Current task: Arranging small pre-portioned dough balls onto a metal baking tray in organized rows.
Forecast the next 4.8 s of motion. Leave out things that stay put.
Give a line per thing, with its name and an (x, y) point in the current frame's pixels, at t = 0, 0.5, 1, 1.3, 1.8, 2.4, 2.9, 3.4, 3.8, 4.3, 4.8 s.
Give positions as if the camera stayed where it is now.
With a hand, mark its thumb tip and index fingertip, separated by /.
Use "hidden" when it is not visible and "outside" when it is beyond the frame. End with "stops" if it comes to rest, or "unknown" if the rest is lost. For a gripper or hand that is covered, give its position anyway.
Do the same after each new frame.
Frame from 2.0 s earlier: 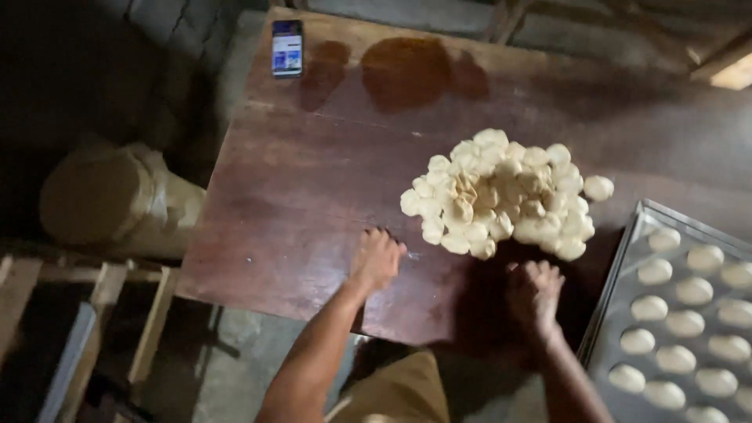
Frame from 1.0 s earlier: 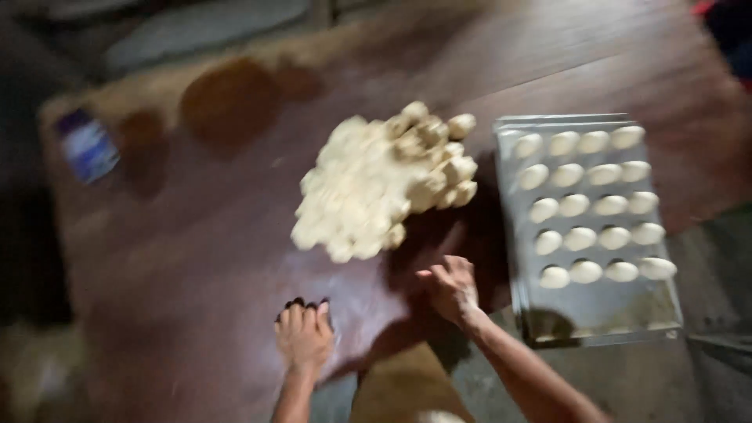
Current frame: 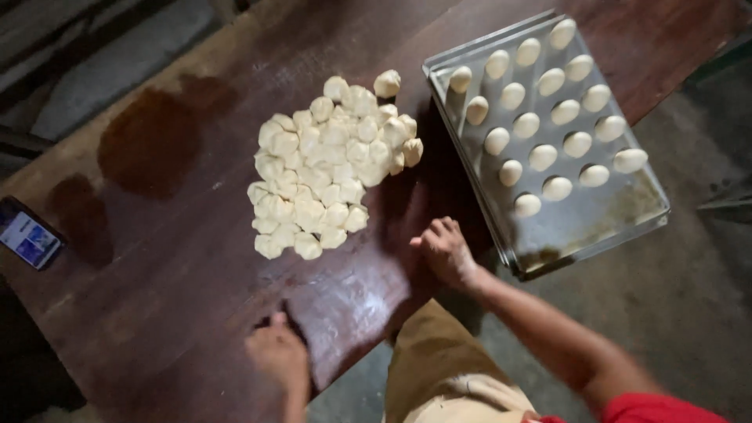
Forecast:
small dough ball: hidden hidden hidden (275, 319) (285, 355) (432, 347) (534, 244) (535, 243) (543, 246) stops
small dough ball: hidden hidden hidden hidden (433, 235) (538, 303) (569, 226) (569, 224) (577, 226) stops
left hand: (277, 318)/(277, 336) (255, 316)/(264, 341) (265, 309)/(269, 332) (288, 291)/(279, 310) (300, 346)/(269, 347) (445, 351)/(429, 331) (548, 248)/(529, 232) (554, 243)/(529, 236) (489, 316)/(465, 309) (368, 359)/(360, 357) (297, 213)/(273, 213)
right hand: (411, 238)/(430, 246) (406, 224)/(425, 227) (411, 209)/(424, 220) (385, 247)/(403, 227) (420, 250)/(429, 230) (526, 310)/(531, 294) (561, 234)/(572, 212) (557, 231)/(575, 217) (538, 266)/(542, 226) (535, 258)/(551, 213) (422, 138)/(424, 123)

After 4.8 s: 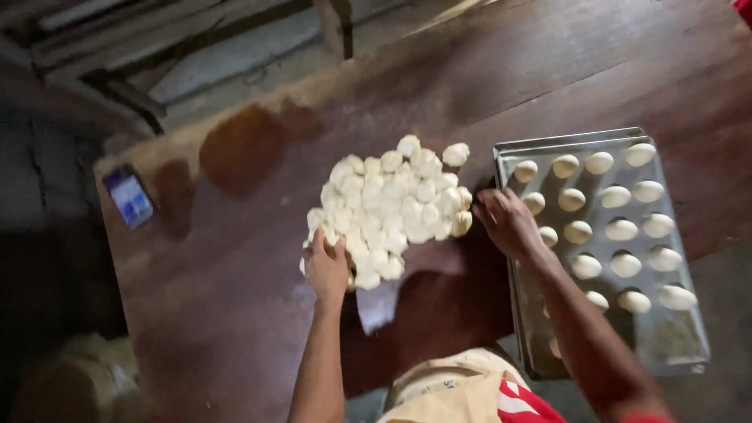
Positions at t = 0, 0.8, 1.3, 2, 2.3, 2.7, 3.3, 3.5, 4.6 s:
small dough ball: hidden (313, 360) hidden hidden hidden hidden hidden hidden (279, 340)
small dough ball: (456, 154) (463, 301) hidden hidden hidden hidden hidden hidden (447, 301)
left hand: (342, 238)/(322, 230) (307, 345)/(312, 344) (319, 309)/(311, 322) (288, 321)/(283, 336) (321, 303)/(317, 311) (312, 340)/(310, 355) (340, 330)/(327, 349) (301, 289)/(295, 301) (299, 325)/(277, 333)
right hand: (471, 208)/(476, 195) (467, 289)/(462, 287) (421, 273)/(434, 274) (447, 279)/(463, 281) (421, 277)/(419, 269) (425, 304)/(438, 307) (403, 307)/(420, 313) (412, 270)/(429, 269) (425, 302)/(447, 284)

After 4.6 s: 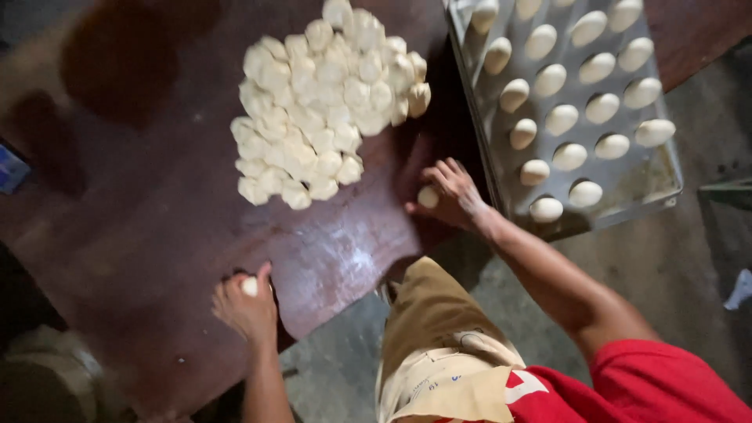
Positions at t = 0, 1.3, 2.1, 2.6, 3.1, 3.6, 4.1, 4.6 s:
small dough ball: (249, 286) (624, 220) (641, 182) (647, 174) stops
small dough ball: (429, 197) (682, 199) (684, 169) (686, 159) stops
small dough ball: hidden hidden hidden hidden hidden hidden (378, 77) (295, 317)
small dough ball: hidden hidden hidden hidden hidden (408, 74) (506, 24) (452, 202)
left hand: (269, 265)/(246, 279) (619, 227)/(619, 200) (643, 204)/(621, 170) (503, 225)/(496, 219) (440, 315)/(432, 312) (398, 283)/(395, 284) (401, 96)/(387, 83) (282, 306)/(285, 298)
right hand: (404, 207)/(425, 180) (635, 204)/(661, 183) (637, 185)/(654, 165) (674, 167)/(669, 165) (574, 216)/(566, 206) (399, 88)/(403, 57) (506, 20)/(503, 24) (443, 202)/(450, 190)

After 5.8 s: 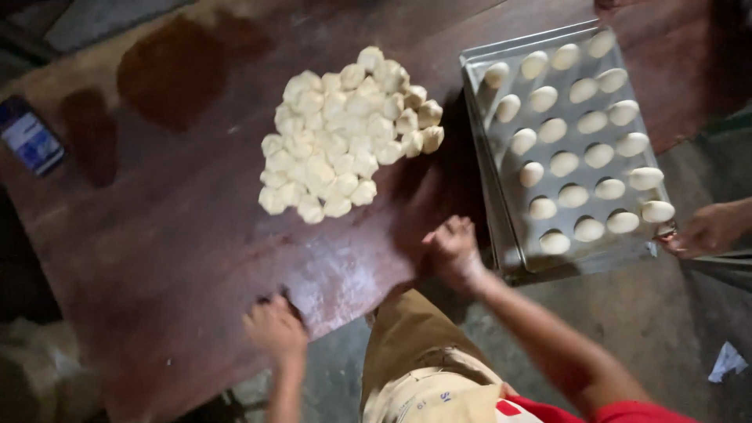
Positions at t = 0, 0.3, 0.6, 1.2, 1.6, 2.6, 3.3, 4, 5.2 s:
small dough ball: hidden hidden hidden hidden hidden hidden (257, 313) (499, 122) (497, 90)
small dough ball: hidden hidden hidden hidden hidden hidden (437, 224) (539, 107) (530, 83)
left hand: (280, 303)/(277, 313) (264, 242)/(261, 251) (295, 291)/(292, 309) (307, 267)/(299, 287) (254, 264)/(251, 285) (269, 270)/(263, 287) (271, 308)/(238, 308) (513, 123)/(493, 108) (501, 218)/(480, 208)
right hand: (429, 239)/(436, 245) (394, 186)/(409, 182) (417, 238)/(423, 242) (392, 233)/(404, 231) (413, 206)/(425, 218) (414, 201)/(429, 211) (422, 245)/(441, 204) (530, 112)/(547, 99) (632, 184)/(653, 177)

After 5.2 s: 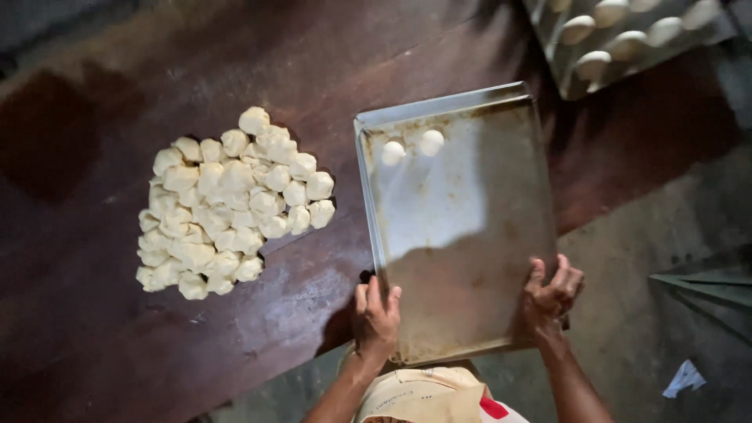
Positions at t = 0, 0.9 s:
stained metal baking tray: (464, 229) (460, 272)
left hand: (396, 291)/(376, 278) (266, 378)/(268, 376)
right hand: (539, 260)/(562, 255) (419, 302)/(432, 290)

